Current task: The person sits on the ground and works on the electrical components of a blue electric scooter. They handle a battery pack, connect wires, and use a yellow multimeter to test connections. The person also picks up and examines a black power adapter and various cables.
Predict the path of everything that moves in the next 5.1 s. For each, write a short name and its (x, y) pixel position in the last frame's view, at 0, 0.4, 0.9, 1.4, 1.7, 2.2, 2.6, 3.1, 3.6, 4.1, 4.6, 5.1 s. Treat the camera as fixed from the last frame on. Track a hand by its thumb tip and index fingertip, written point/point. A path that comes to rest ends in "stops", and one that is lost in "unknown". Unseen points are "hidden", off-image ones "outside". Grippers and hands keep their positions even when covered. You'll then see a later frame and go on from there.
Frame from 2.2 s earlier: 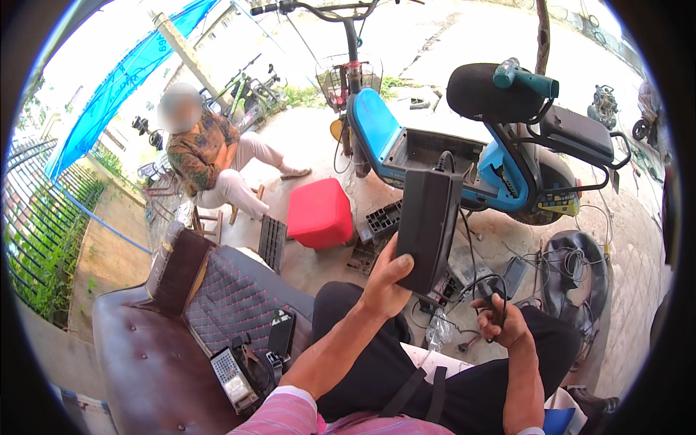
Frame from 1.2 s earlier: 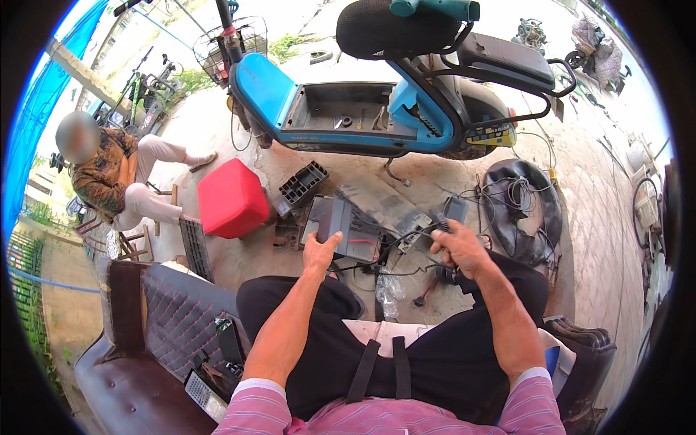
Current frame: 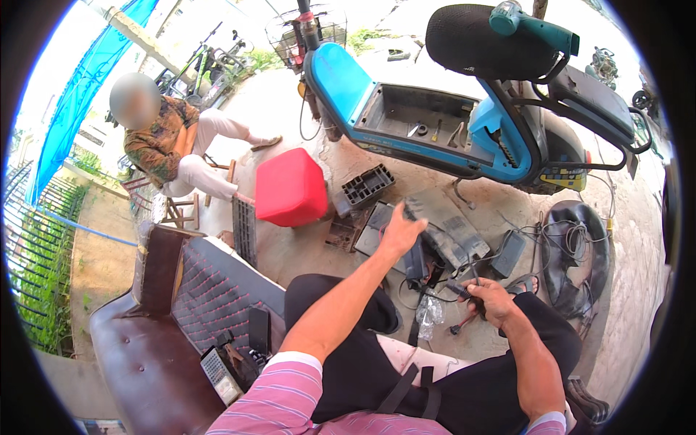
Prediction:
black charging cable with connector: (461, 290) (467, 286) (467, 279) (463, 293) (462, 294) (447, 282) (443, 286) (443, 284) (451, 288) (449, 289) stops
left hand: (424, 222)/(399, 204) (412, 214)/(407, 202) (461, 279)/(458, 279) (465, 285)/(459, 284) (463, 283)/(458, 280) (451, 281)/(446, 272) (444, 286)/(440, 276) (447, 286)/(444, 274) (452, 291)/(449, 278) (450, 293)/(448, 280) (447, 293)/(446, 282) (416, 203)/(374, 159)
right hand: (470, 288)/(462, 286) (472, 287)/(472, 273) (466, 292)/(471, 264) (452, 314)/(458, 295) (454, 301)/(454, 298) (446, 292)/(450, 289) (440, 298)/(445, 291) (441, 296)/(449, 288) (448, 300)/(456, 296) stops

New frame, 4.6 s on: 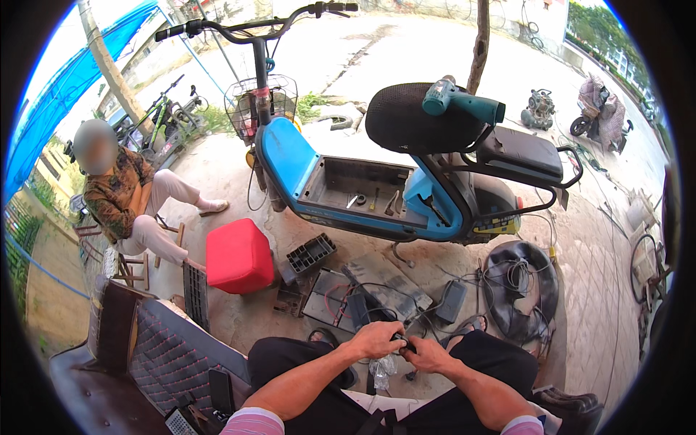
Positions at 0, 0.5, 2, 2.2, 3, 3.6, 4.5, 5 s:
left hand: (402, 343)/(399, 334) (366, 271)/(328, 235) (288, 295)/(200, 233) (282, 290)/(198, 233) (282, 292)/(198, 234) (392, 350)/(404, 294) (386, 346)/(392, 295) (388, 346)/(398, 297)

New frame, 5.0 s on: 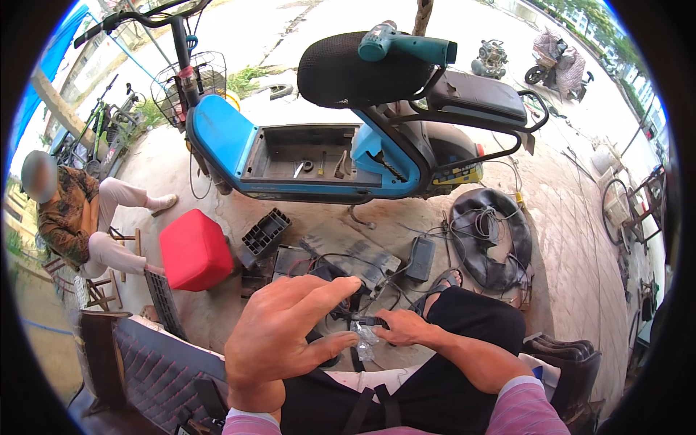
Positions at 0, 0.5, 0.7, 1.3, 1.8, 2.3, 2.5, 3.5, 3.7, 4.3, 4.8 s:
black charging cable with connector: (372, 322) (373, 321) (377, 320) (382, 321) (378, 320) (379, 323) (376, 327) (355, 359) (362, 356) (372, 343) (371, 342)
left hand: (356, 338)/(357, 280) (330, 318)/(242, 220) (237, 296)/(132, 237) (323, 315)/(298, 247) (362, 327)/(357, 265) (398, 334)/(405, 277) (389, 320)/(350, 238) (399, 281)/(393, 279) (412, 272)/(405, 272) (399, 266)/(391, 249) (389, 280)/(382, 280)
right hand: (376, 330)/(378, 317) (377, 329)/(381, 320) (379, 329)/(383, 321) (382, 329)/(386, 320) (381, 329)/(385, 320) (384, 334)/(384, 323) (382, 334)/(381, 324) (372, 362)/(369, 355) (380, 358)/(375, 354) (389, 348)/(384, 344) (387, 346)/(382, 342)

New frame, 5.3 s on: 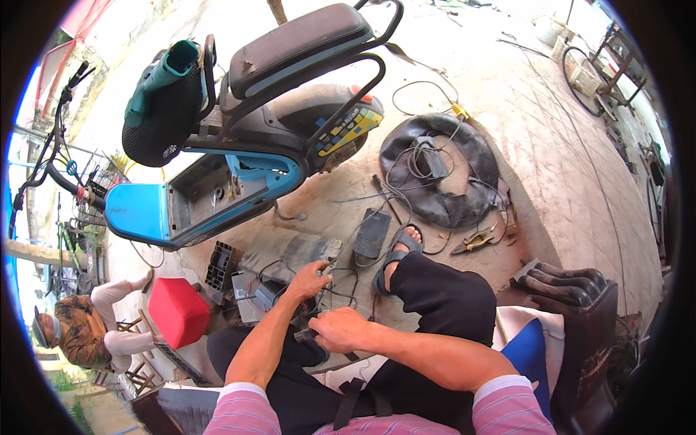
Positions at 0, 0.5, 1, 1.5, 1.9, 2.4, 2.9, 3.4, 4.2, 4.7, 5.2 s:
black charging cable with connector: (306, 334) (306, 290) (290, 287) (297, 290) (296, 295) (284, 302) (288, 310) (291, 312) (266, 304) (273, 304) (300, 322)
yellow extension socket: (459, 111) (459, 111) (459, 111) (459, 111) (459, 114) (391, 204) (306, 339) (316, 325) (343, 284) (346, 281) (360, 271)
dusty dark gray power adapter: (371, 234) (373, 233) (373, 233) (373, 233) (373, 233) (367, 236) (351, 251) (336, 239) stops
left hand: (330, 276)/(326, 265) (288, 279)/(320, 284) (290, 289)/(304, 289) (300, 294)/(309, 298) (303, 298)/(313, 301) (292, 308)/(298, 304) (295, 315)/(300, 317) (303, 326)/(304, 317) (280, 312)/(282, 308) (280, 309)/(280, 300) (307, 328)/(311, 321)
right hand: (320, 337)/(321, 329) (314, 301)/(320, 297) (391, 199)/(397, 200) (430, 151)/(446, 147) (458, 131)/(457, 129) (394, 221)/(390, 211) (287, 390)/(274, 379) (300, 368)/(290, 354) (326, 279)/(328, 287) (324, 282)/(340, 284) (330, 283)/(353, 271)

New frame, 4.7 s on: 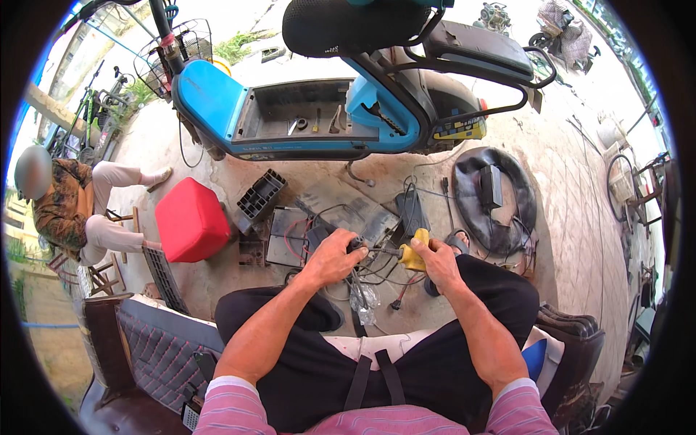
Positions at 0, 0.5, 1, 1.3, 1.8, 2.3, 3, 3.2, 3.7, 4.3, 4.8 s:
black charging cable with connector: (355, 245) (378, 271) (210, 202) (270, 205) (329, 228) hidden hidden hidden hidden hidden hidden
yellow extension socket: (415, 251) (439, 245) (493, 203) (521, 193) (530, 190) (513, 186) (505, 193) (497, 190) (450, 205) (425, 223) (466, 199)
black power cord with plug: hidden hidden hidden hidden hidden hidden (343, 297) (336, 294) (420, 288) (405, 227) (421, 260)
left hand: (364, 251)/(361, 243) (389, 278)/(388, 274) (229, 187)/(228, 182) (280, 209)/(272, 202) (337, 233)/(329, 221) (377, 308)/(373, 298) (339, 287)/(341, 291) (345, 300)/(341, 303) (420, 302)/(420, 285) (411, 236)/(404, 235) (423, 272)/(418, 262)
right hand: (415, 241)/(417, 250) (435, 239)/(448, 239) (493, 191)/(493, 199) (522, 180)/(524, 185) (543, 176)/(535, 175) (527, 173)/(518, 172) (508, 171)/(500, 171) (497, 170)/(491, 172) (453, 194)/(457, 197) (422, 219)/(428, 219) (469, 190)/(467, 192)

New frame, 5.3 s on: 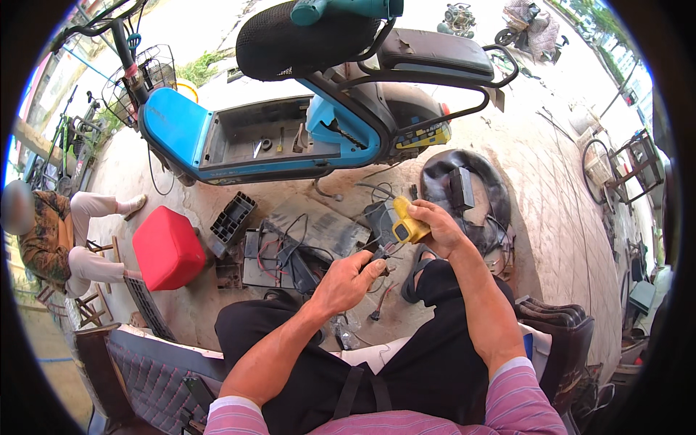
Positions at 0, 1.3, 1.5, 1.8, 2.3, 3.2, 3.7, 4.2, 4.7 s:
yellow extension socket: (408, 222) (399, 243) (397, 241) (398, 233) (421, 222) (406, 259) (405, 260) (392, 244) (387, 248)
black power cord with plug: (376, 256) (385, 262) (384, 261) (376, 260) (377, 277) (330, 249) (332, 251) (339, 257) (343, 258)
left hand: (383, 262)/(373, 274) (389, 265)/(375, 279) (386, 262)/(373, 276) (390, 264)/(378, 263) (395, 283)/(384, 264) (328, 249)/(337, 243) (331, 251)/(338, 247) (339, 256)/(345, 252) (343, 257)/(348, 253)
right hand: (412, 206)/(404, 209) (394, 237)/(394, 233) (392, 236)/(393, 230) (395, 227)/(398, 223) (423, 211)/(418, 213) (400, 258)/(410, 246) (401, 261)/(409, 246) (393, 258)/(395, 222) (390, 262)/(390, 230)

